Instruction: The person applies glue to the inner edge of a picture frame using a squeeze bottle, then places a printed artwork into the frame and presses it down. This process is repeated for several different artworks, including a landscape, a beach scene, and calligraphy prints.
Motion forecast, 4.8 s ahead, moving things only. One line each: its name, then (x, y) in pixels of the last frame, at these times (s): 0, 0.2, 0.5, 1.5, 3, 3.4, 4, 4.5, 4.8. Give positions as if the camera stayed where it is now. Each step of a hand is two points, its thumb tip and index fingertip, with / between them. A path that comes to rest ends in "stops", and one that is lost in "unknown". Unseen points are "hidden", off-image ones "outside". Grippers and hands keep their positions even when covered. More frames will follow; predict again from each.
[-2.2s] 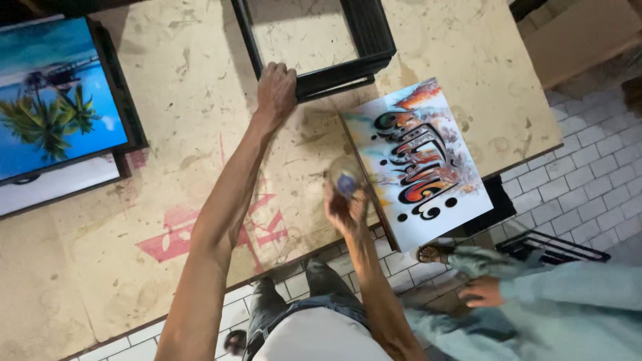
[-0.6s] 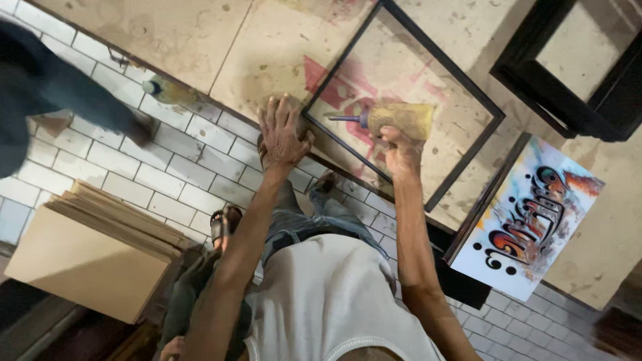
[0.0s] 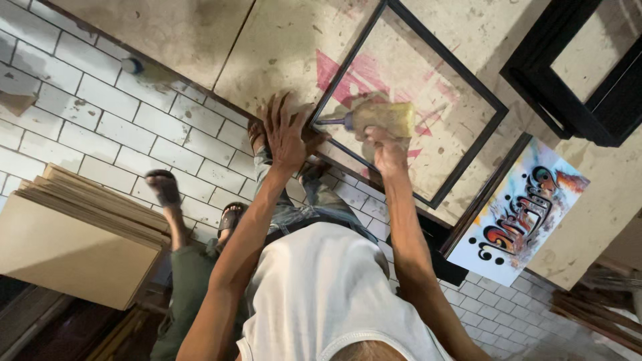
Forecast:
yellow glue squeeze bottle: (381, 119) (375, 126) (379, 123) (431, 67) (409, 221) (444, 180) (423, 169) (362, 122) (438, 196)
thin black picture frame: (407, 103) (407, 101) (411, 100) (411, 112) (389, 117) (392, 117) (407, 118) (408, 120) (410, 124)
left hand: (331, 137)/(310, 107) (330, 141)/(314, 106) (331, 141)/(315, 106) (322, 143)/(305, 106) (302, 142)/(279, 111) (304, 142)/(282, 116) (315, 143)/(288, 108) (306, 144)/(290, 114) (312, 143)/(302, 114)
right hand: (373, 130)/(376, 119) (363, 139)/(369, 124) (364, 134)/(377, 112) (418, 66)/(445, 47) (404, 220)/(424, 204) (433, 185)/(452, 167) (408, 183)/(420, 163) (347, 135)/(356, 117) (421, 198)/(432, 190)

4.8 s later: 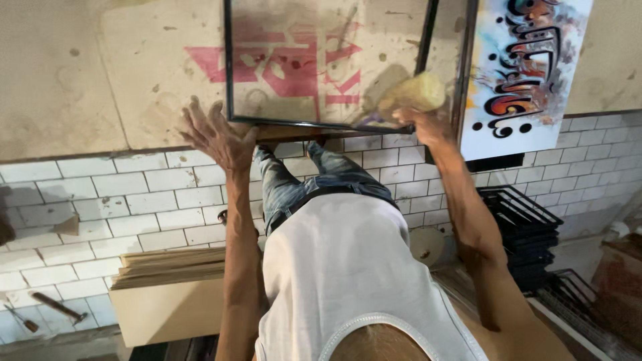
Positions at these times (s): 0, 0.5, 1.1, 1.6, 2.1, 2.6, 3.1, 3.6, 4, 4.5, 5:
yellow glue squeeze bottle: (413, 97) (364, 95) outside outside stops
thin black picture frame: (329, 45) (323, 47) (311, 43) (321, 48) stops
colorful calligraphy print: (524, 68) (524, 68) (524, 68) (530, 70) (496, 65) (499, 64) (528, 56) (523, 62) (551, 111) (304, 81) (303, 47)
left hand: (259, 124)/(228, 105) (266, 128)/(260, 119) (264, 131)/(254, 119) (367, 136)/(375, 124) (437, 156)/(452, 146) (442, 151)/(463, 141) (481, 156)/(503, 138) (481, 154)/(504, 145) (454, 89)/(458, 26) (223, 100)/(202, 68) (235, 62)/(207, 31)
right hand: (396, 110)/(403, 95) (360, 112)/(362, 98) outside (503, 68)/(491, 61) (544, 146)/(551, 139) (552, 142)/(558, 141) (558, 142)/(552, 140) (499, 142)/(497, 134) (519, 201)/(531, 186) (393, 109)/(413, 78) (380, 73)/(407, 47)

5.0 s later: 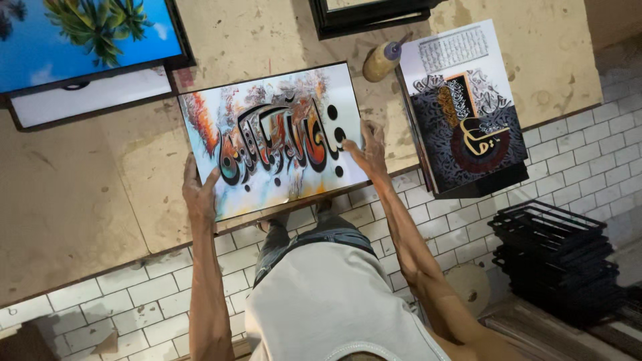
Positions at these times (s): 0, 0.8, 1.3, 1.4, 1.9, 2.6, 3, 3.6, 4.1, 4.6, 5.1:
yellow glue squeeze bottle: (381, 60) (381, 60) (381, 60) (381, 60) (381, 60) (381, 60) (381, 60) (381, 60) (381, 60) (380, 65) (431, 103)
thin black picture frame: (273, 143) (283, 136) (278, 136) (278, 132) (121, 67) (77, 23) (67, 24) (44, 6) (50, 8) stops
thin black picture frame: (376, 5) (376, 5) (376, 5) (376, 5) (376, 5) (376, 5) (376, 5) (376, 5) (376, 5) outside outside
colorful calligraphy print: (273, 142) (283, 136) (278, 136) (278, 132) (123, 67) (81, 24) (67, 24) (45, 6) (50, 8) stops
left hand: (218, 169)/(194, 153) (226, 203)/(207, 195) (218, 205)/(209, 189) (214, 211)/(203, 192) (34, 161)/(37, 143) (115, 136)/(123, 136) (28, 118)/(21, 114) (4, 97)/(9, 99) (119, 141)/(115, 135) (345, 16)/outside (329, 74)/(325, 58)
right hand: (342, 144)/(359, 118) (365, 176)/(372, 163) (376, 170)/(376, 169) (381, 171)/(381, 169) (286, 45)/(284, 47) outside (191, 107)/(197, 100) (178, 82)/(179, 68) (297, 116)/(288, 113) (404, 55)/(365, 46) (448, 110)/(417, 102)

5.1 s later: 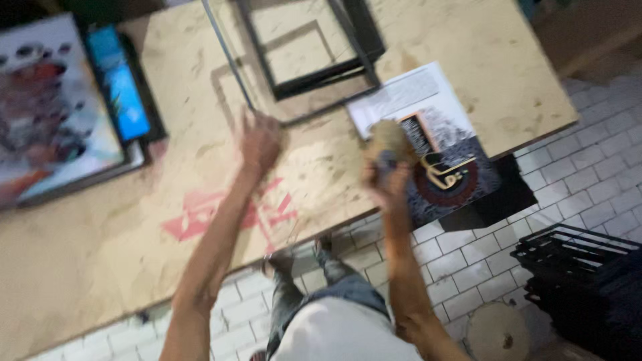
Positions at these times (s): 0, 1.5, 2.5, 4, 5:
yellow glue squeeze bottle: (389, 147) (231, 208) (216, 189) (337, 121) (299, 163)
thin black picture frame: (291, 40) (255, 178) (258, 183) (267, 194) (261, 199)
left hand: (287, 133)/(281, 119) (228, 253)/(193, 256) (229, 258)/(195, 258) (231, 262)/(192, 264) (230, 266)/(190, 266)
right hand: (409, 151)/(379, 147) (249, 213)/(243, 200) (228, 194)/(226, 177) (332, 126)/(342, 106) (303, 172)/(298, 151)

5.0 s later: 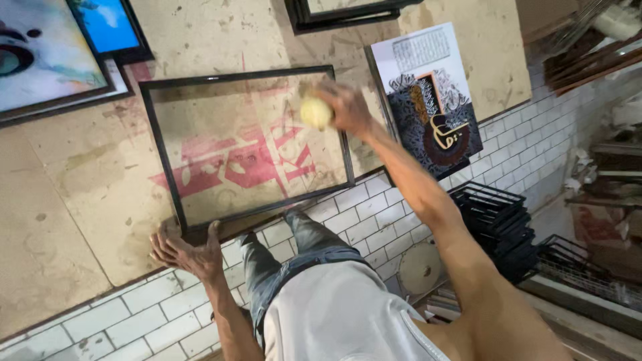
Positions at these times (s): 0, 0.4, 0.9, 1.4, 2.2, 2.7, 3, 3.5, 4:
yellow glue squeeze bottle: (316, 109) (341, 202) (332, 172) (345, 190) (188, 182) (338, 152) (396, 140) (293, 161) (354, 86)
thin black picture frame: (249, 146) (247, 143) (251, 138) (256, 133) (259, 130) (276, 128) (275, 134) (262, 130) (235, 137)
left hand: (220, 220)/(169, 222) (221, 218)/(171, 222) (222, 213)/(171, 221) (221, 211)/(175, 216) (226, 208)/(169, 212) (220, 216)/(214, 211) (218, 220)/(215, 215) (213, 228)/(209, 222) (190, 238)/(186, 227)
right hand: (310, 120)/(309, 96) (338, 208)/(331, 184) (331, 178)/(324, 155) (346, 193)/(338, 168) (185, 199)/(178, 175) (335, 161)/(335, 145) (387, 149)/(387, 135) (296, 179)/(294, 163) (362, 73)/(350, 73)

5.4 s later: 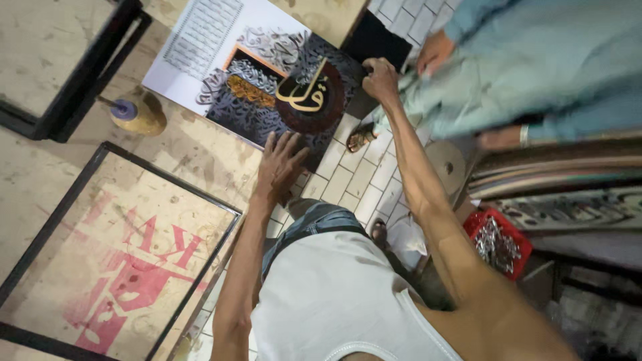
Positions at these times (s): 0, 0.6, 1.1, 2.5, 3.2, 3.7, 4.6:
dark and white print with gold calligraphy: (259, 78) (259, 73) (264, 69) (320, 57) (134, 264) (132, 258) (127, 255)
left hand: (306, 168)/(307, 148) (310, 167)/(314, 135) (322, 158)/(319, 135) (242, 160)/(208, 144) (123, 350)/(93, 341) (111, 353)/(85, 333) (115, 332)/(86, 324)
right hand: (367, 71)/(361, 58) (369, 63)/(364, 56) (369, 65)/(369, 60) (399, 99)/(386, 90) (229, 177)/(217, 151) (232, 171)/(225, 143) (218, 171)/(212, 146)

